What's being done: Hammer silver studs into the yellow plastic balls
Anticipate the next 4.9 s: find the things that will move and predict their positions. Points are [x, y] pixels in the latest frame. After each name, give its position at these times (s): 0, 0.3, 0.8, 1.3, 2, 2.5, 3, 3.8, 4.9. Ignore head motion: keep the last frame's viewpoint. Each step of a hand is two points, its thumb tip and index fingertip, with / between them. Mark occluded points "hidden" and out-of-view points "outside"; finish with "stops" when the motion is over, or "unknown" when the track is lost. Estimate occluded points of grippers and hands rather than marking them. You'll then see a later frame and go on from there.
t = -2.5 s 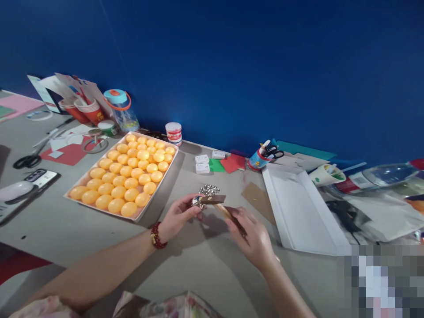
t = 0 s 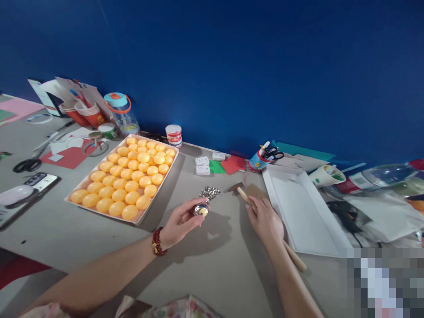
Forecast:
left hand: [203, 217]/[208, 201] [202, 215]/[204, 203] [202, 214]/[202, 201] [203, 219]/[204, 205] [206, 226]/[208, 208] stops
right hand: [251, 205]/[249, 198] [248, 207]/[247, 199] [222, 207]/[220, 204] [219, 202]/[217, 203] [220, 217]/[219, 216] [215, 220]/[216, 223] stops

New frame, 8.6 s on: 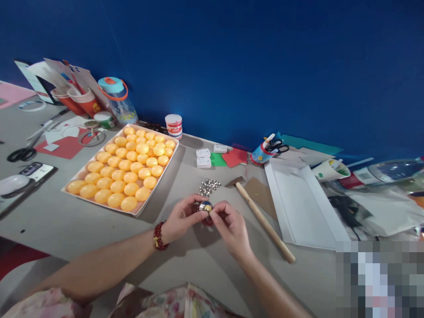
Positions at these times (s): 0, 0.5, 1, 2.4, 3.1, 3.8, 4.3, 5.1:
yellow ball covered in silver studs: [205, 208] [206, 208] [206, 209] [199, 198] [199, 200] [200, 199] [202, 200] [202, 203]
hammer with wooden handle: [258, 215] [258, 215] [258, 215] [243, 221] [240, 222] [239, 222] [248, 218] [248, 212]
left hand: [207, 214]/[209, 202] [208, 214]/[209, 202] [208, 216]/[209, 203] [202, 203]/[199, 194] [203, 205]/[201, 195] [203, 205]/[203, 196] [199, 203]/[204, 195] [201, 203]/[208, 196]
right hand: [212, 212]/[214, 218] [212, 213]/[213, 218] [213, 215]/[215, 220] [239, 220]/[229, 208] [236, 219]/[225, 208] [236, 220]/[226, 209] [243, 217]/[233, 206] [243, 211]/[237, 204]

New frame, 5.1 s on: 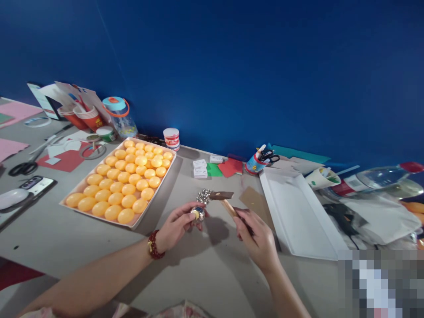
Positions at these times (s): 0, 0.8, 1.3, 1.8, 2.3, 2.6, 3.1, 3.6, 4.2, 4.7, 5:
yellow ball covered in silver studs: [198, 214] [198, 214] [198, 213] [188, 204] [194, 209] [197, 211] [200, 215] stops
hammer with wooden handle: [242, 221] [245, 217] [254, 220] [255, 223] [257, 227] stops
small silver stud: hidden hidden hidden hidden hidden hidden [211, 209] [211, 209] [211, 220] [205, 224] [205, 223]
left hand: [196, 213]/[204, 207] [197, 217]/[204, 207] [199, 222]/[203, 203] [188, 203]/[191, 193] [195, 214]/[196, 203] [196, 218]/[199, 204] [199, 223]/[203, 208] [200, 224]/[205, 209] [200, 220]/[205, 204] [202, 223]/[206, 206] [202, 225]/[206, 206]
right hand: [238, 220]/[232, 213] [241, 212]/[237, 206] [243, 210]/[243, 203] [245, 211]/[243, 207] [213, 207]/[208, 203] [210, 204]/[208, 207] [213, 207]/[215, 210] [214, 209]/[215, 211] [213, 219]/[215, 223] [207, 224]/[210, 227] [207, 223]/[209, 227]

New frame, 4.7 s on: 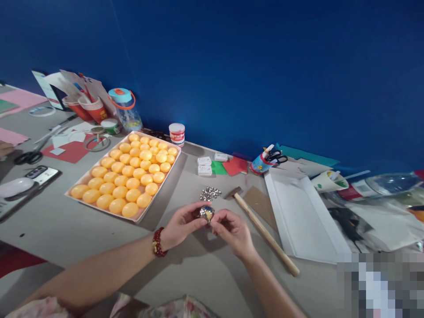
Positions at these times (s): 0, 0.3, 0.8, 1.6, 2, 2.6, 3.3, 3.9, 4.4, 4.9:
yellow ball covered in silver studs: [207, 214] [207, 214] [207, 214] [207, 213] [206, 213] [206, 213] [206, 211] [205, 212] [210, 219] [210, 226]
left hand: [207, 221]/[212, 204] [207, 223]/[211, 204] [207, 222]/[212, 205] [208, 221]/[211, 204] [208, 221]/[211, 205] [207, 220]/[210, 205] [205, 218]/[210, 203] [204, 217]/[207, 207] [208, 225]/[213, 209] [209, 228]/[214, 220]
right hand: [212, 222]/[215, 226] [212, 222]/[214, 225] [212, 222]/[214, 226] [213, 220]/[216, 225] [213, 218]/[216, 224] [212, 217]/[215, 224] [230, 209]/[230, 213] [221, 218]/[219, 216] [210, 233]/[210, 211] [206, 235]/[207, 216]

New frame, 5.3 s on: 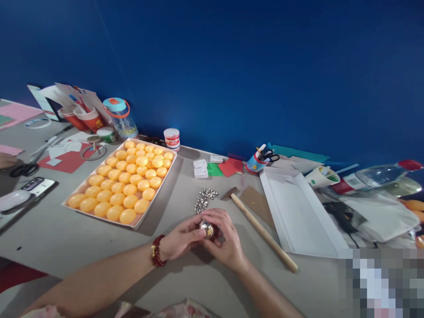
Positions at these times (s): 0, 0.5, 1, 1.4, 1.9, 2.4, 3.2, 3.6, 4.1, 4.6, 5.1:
yellow ball covered in silver studs: [207, 230] [208, 231] [205, 228] [207, 227] [205, 225] [201, 221] [196, 219] [206, 225] [206, 228] [205, 226] [204, 223]
left hand: [207, 232]/[216, 224] [206, 228]/[215, 228] [207, 227]/[213, 224] [204, 225]/[215, 225] [201, 215]/[213, 223] [199, 213]/[209, 213] [192, 203]/[206, 211] [201, 215]/[215, 222] [203, 219]/[209, 218] [204, 223]/[211, 216] [202, 218]/[208, 216]
right hand: [201, 237]/[204, 219] [200, 239]/[201, 221] [201, 233]/[198, 218] [201, 233]/[201, 216] [202, 232]/[201, 214] [201, 230]/[202, 213] [197, 237]/[200, 213] [202, 232]/[205, 215] [197, 238]/[202, 214] [201, 233]/[202, 216] [205, 230]/[204, 216]

